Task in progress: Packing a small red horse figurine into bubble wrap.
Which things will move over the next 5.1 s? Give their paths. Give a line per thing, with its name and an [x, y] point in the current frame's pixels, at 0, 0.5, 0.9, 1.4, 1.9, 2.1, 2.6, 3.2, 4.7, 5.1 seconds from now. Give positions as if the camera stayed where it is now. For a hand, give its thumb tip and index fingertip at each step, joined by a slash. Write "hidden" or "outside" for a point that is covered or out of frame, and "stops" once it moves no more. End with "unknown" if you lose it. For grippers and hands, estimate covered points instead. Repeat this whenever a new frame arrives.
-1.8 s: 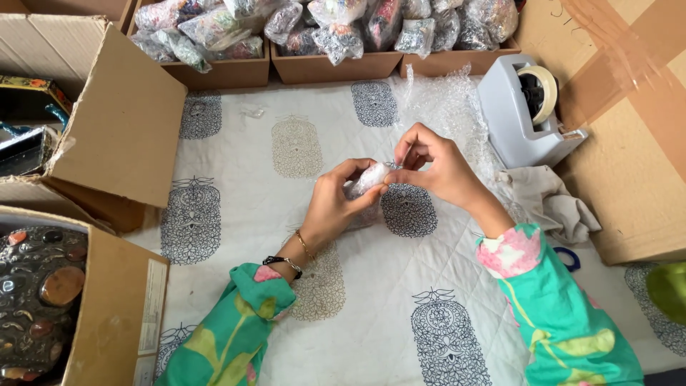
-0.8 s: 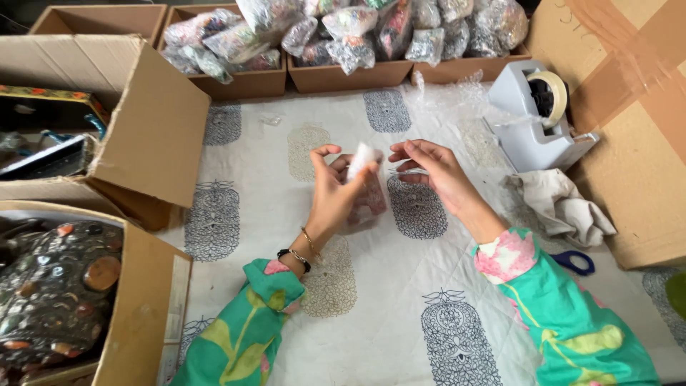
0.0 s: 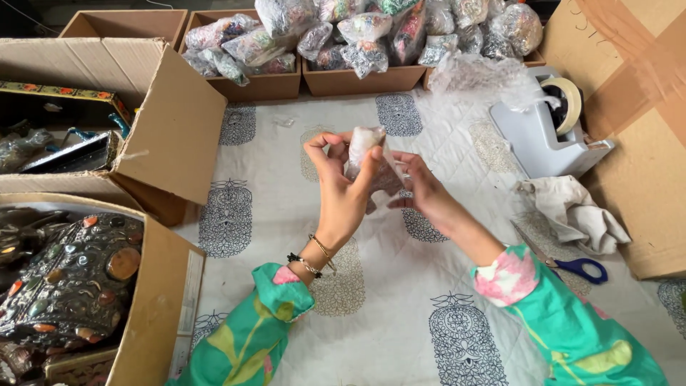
red horse figurine in bubble wrap: [373, 166] [394, 178] [405, 177] [390, 175] [373, 172] [374, 176] [396, 173] [389, 181] [398, 196] [402, 200]
left hand: [376, 151]/[342, 139] [417, 228]/[435, 227] [397, 179]/[349, 122] [385, 163]/[391, 160] [377, 157]/[389, 149] [376, 160]/[391, 151] [369, 160]/[363, 143] [386, 161]/[364, 145] [383, 166]/[390, 155] [387, 178]/[401, 164]
right hand: [415, 159]/[390, 158] [411, 170]/[404, 159] [420, 172]/[408, 154] [404, 170]/[396, 162] [388, 181]/[390, 171] [386, 190]/[388, 176] [408, 166]/[427, 142] [390, 184]/[396, 158] [407, 171]/[402, 168] [406, 181]/[412, 154]

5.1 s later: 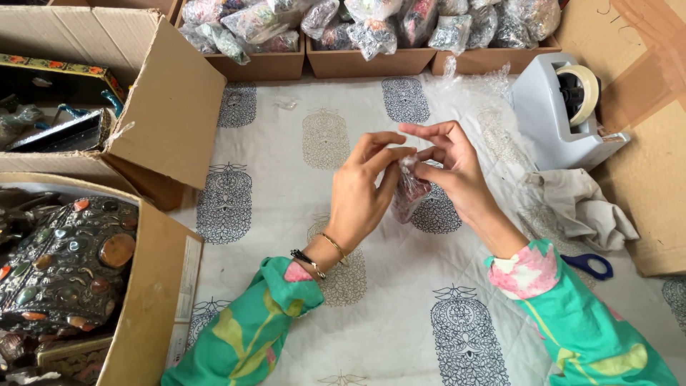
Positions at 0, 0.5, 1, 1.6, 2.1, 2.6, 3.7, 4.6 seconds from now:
red horse figurine in bubble wrap: [411, 188] [415, 176] [407, 177] [410, 180] [397, 186] [388, 183] [406, 181] [417, 190]
left hand: [396, 163]/[411, 149] [426, 183]/[412, 126] [418, 193]/[411, 155] [421, 198]/[411, 166] [396, 169]/[404, 150] [387, 161]/[394, 140] [398, 173]/[399, 146] [408, 190]/[408, 171]
right hand: [415, 168]/[423, 138] [427, 157]/[425, 146] [433, 146]/[416, 145] [421, 157]/[420, 142] [409, 167]/[413, 145] [408, 174]/[397, 155] [420, 181]/[408, 161] [601, 126]/[615, 124]

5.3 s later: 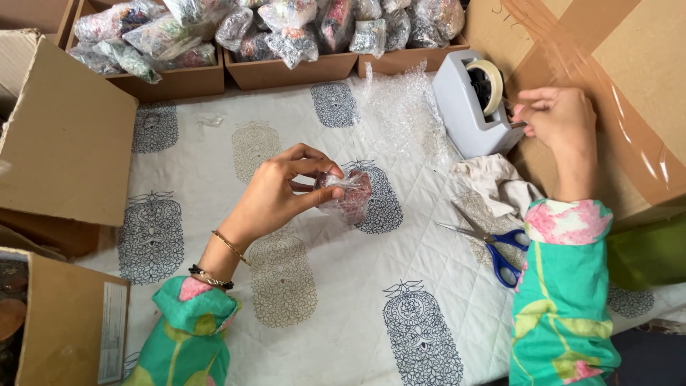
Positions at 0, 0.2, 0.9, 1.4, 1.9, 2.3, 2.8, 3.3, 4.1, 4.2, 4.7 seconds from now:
red horse figurine in bubble wrap: [349, 195] [349, 194] [350, 195] [346, 198] [347, 201] [359, 201] [355, 205] [359, 204] [369, 204] [374, 198] [367, 178]
piece of clear tape: hidden hidden [523, 123] [524, 128] [457, 142] [379, 192] [367, 199] [366, 198] [367, 186] hidden hidden
left hand: [340, 194]/[340, 174] [339, 193]/[339, 173] [341, 195]/[341, 174] [344, 200]/[342, 179] [346, 202]/[352, 179] [353, 210]/[367, 185] [353, 214]/[365, 189] [352, 211]/[365, 185] [352, 202]/[360, 181] [354, 196]/[361, 172] [341, 171]/[317, 126]
right hand: [522, 106]/[518, 101] [525, 109]/[535, 99] [529, 135]/[533, 129] [535, 139]/[537, 133] [465, 139]/[467, 122] [382, 194]/[386, 174] [369, 206]/[378, 182] [375, 204]/[394, 182] [378, 190]/[382, 170] [380, 165]/[387, 136] [377, 167]/[374, 148]

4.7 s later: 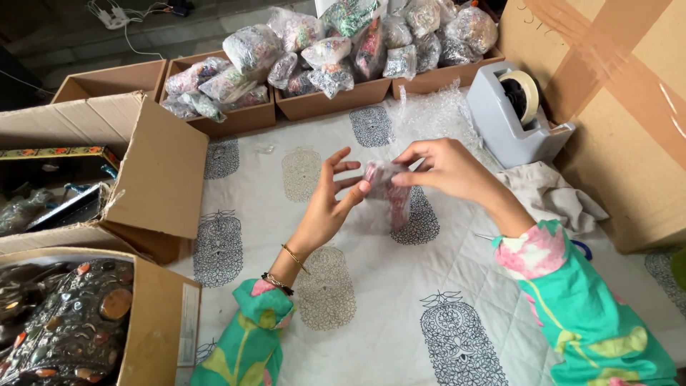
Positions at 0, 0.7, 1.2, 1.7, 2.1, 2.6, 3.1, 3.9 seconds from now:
red horse figurine in bubble wrap: [386, 191] [352, 150] [316, 181] [324, 174] [266, 82] [213, 65] [193, 46] [193, 46]
loose bubble wrap sheet: [431, 116] [431, 116] [431, 116] [431, 116] [431, 116] [431, 116] [431, 116] [362, 172]
left hand: [367, 187]/[346, 150] [343, 174]/[345, 159] [290, 152]/[309, 151] [318, 153]/[305, 140] [242, 68]/[232, 71] [216, 67]/[221, 72] [335, 142]/[330, 133] [369, 187]/[355, 160]
right hand: [398, 182]/[397, 166] [392, 154]/[381, 160] [369, 180]/[357, 172] [359, 197]/[362, 169] [348, 208]/[350, 173] [352, 200]/[355, 173] [347, 200]/[349, 182] [371, 183]/[363, 171]

